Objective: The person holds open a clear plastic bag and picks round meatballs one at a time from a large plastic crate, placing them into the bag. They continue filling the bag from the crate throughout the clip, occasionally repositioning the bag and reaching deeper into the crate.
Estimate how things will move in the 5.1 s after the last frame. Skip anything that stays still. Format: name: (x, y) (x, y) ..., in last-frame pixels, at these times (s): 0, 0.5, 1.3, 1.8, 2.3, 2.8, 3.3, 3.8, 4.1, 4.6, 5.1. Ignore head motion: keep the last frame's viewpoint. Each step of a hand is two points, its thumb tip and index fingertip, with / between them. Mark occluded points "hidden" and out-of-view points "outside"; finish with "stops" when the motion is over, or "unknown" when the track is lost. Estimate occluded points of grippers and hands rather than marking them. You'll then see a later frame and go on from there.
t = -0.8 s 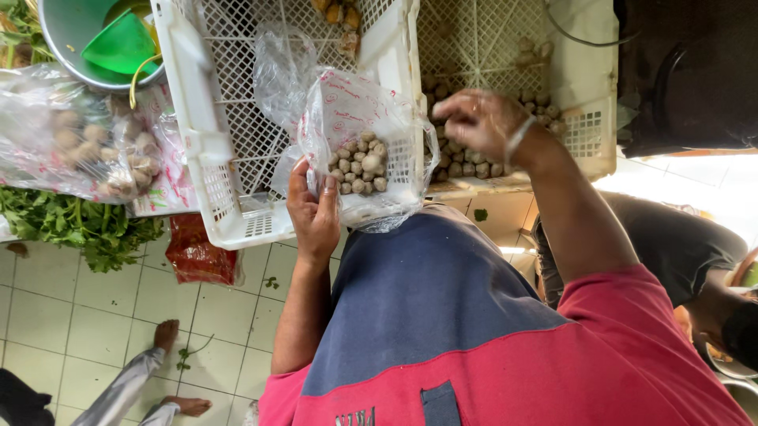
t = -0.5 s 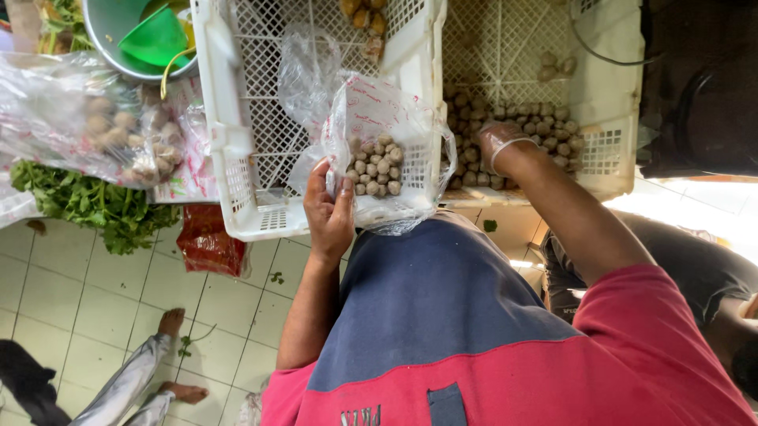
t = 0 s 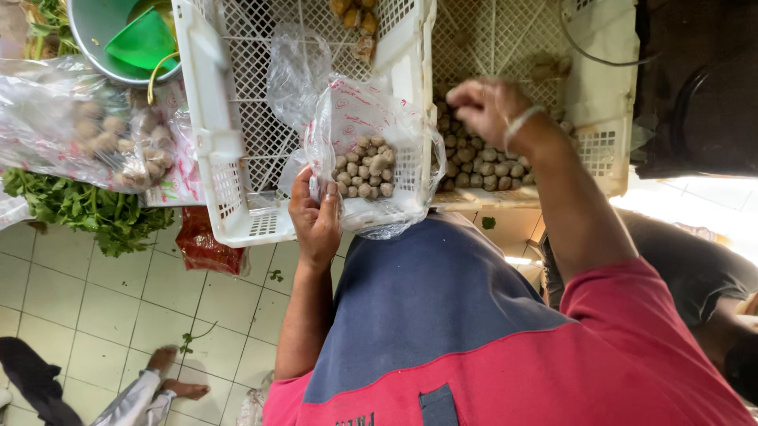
left hand: (334, 186)/(322, 165) (333, 187)/(319, 165) (336, 186)/(326, 164) (339, 185)/(327, 162) (337, 186)/(325, 164) (332, 189)/(318, 165) (326, 189)/(310, 168) (327, 187)/(311, 168) (337, 191)/(322, 168) (345, 180)/(337, 155) (339, 183)/(324, 157)
right hand: (457, 120)/(449, 105) (486, 141)/(481, 139) (498, 151)/(494, 145) (469, 144)/(459, 117) (493, 142)/(492, 140) (496, 99)/(495, 93) (505, 140)/(497, 138) (450, 149)/(436, 126) (486, 133)/(478, 118) (496, 142)/(495, 141) (438, 147)/(438, 134)

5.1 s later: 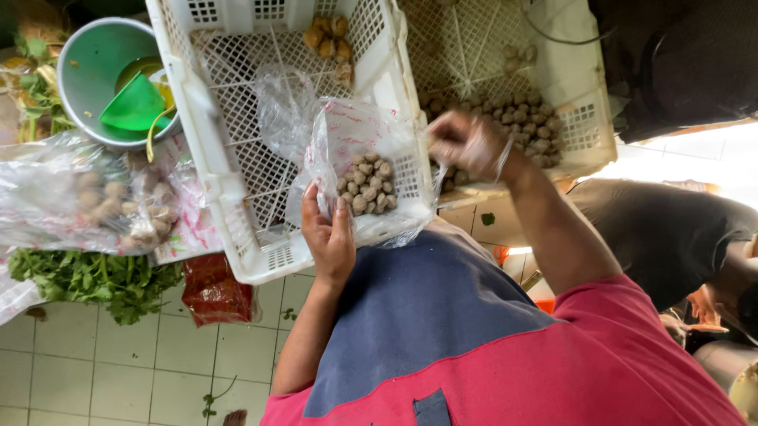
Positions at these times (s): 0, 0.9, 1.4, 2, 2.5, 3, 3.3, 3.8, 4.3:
right hand: (430, 150)/(427, 139) (505, 110)/(496, 104) (483, 68)/(476, 49) (506, 105)/(480, 92) (456, 147)/(434, 127) (517, 142)/(495, 130) (464, 148)/(450, 124) (514, 154)/(500, 142) (466, 136)/(456, 124)

